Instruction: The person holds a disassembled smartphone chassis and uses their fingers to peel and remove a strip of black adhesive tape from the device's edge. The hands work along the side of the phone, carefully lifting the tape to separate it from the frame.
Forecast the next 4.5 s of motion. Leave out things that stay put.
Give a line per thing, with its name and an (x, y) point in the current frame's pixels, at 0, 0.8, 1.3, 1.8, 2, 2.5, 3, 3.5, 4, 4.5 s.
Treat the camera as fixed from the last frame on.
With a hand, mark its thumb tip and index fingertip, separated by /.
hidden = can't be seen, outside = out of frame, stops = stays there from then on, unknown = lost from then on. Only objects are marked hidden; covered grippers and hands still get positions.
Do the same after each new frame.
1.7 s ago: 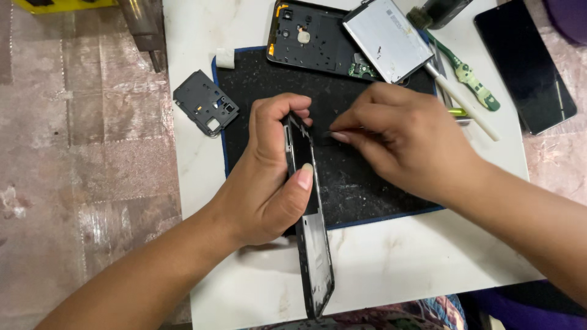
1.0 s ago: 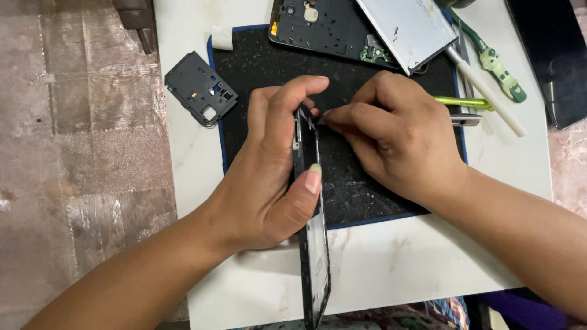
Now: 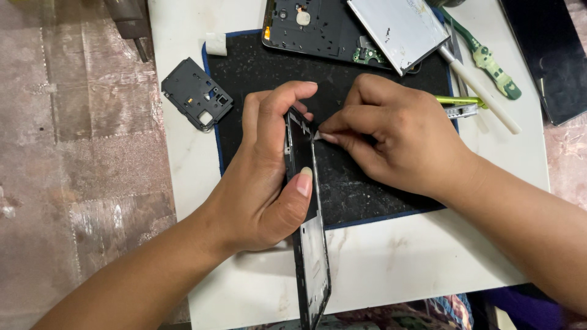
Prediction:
silver utility knife: (459, 112) (461, 117) (458, 118) (459, 121) (458, 125) (461, 123) (459, 115) (456, 116) (455, 119) (457, 114)
left hand: (314, 179)/(306, 84) (320, 181)/(306, 85) (320, 181)/(309, 85) (318, 178)/(302, 84) (316, 180)/(303, 84) (319, 181)/(303, 86) (319, 183)/(299, 92) (320, 184)/(300, 93) (320, 181)/(300, 89) (320, 185)/(300, 94)

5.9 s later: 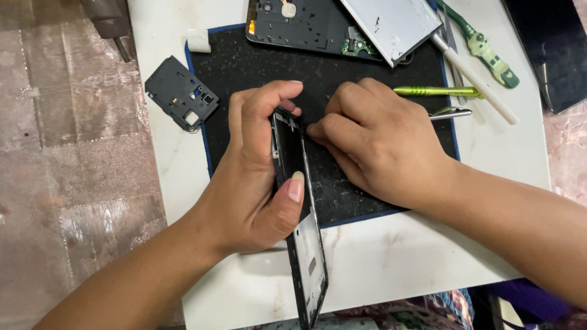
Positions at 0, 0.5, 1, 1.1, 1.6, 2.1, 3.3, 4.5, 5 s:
right hand: (323, 141)/(324, 135) (326, 138)/(325, 131) (322, 145)/(329, 141) (324, 143)/(324, 137) (324, 145)/(323, 138) (322, 142)/(324, 136) (334, 156)/(327, 148) (333, 154)/(324, 146) (340, 156)/(335, 149)

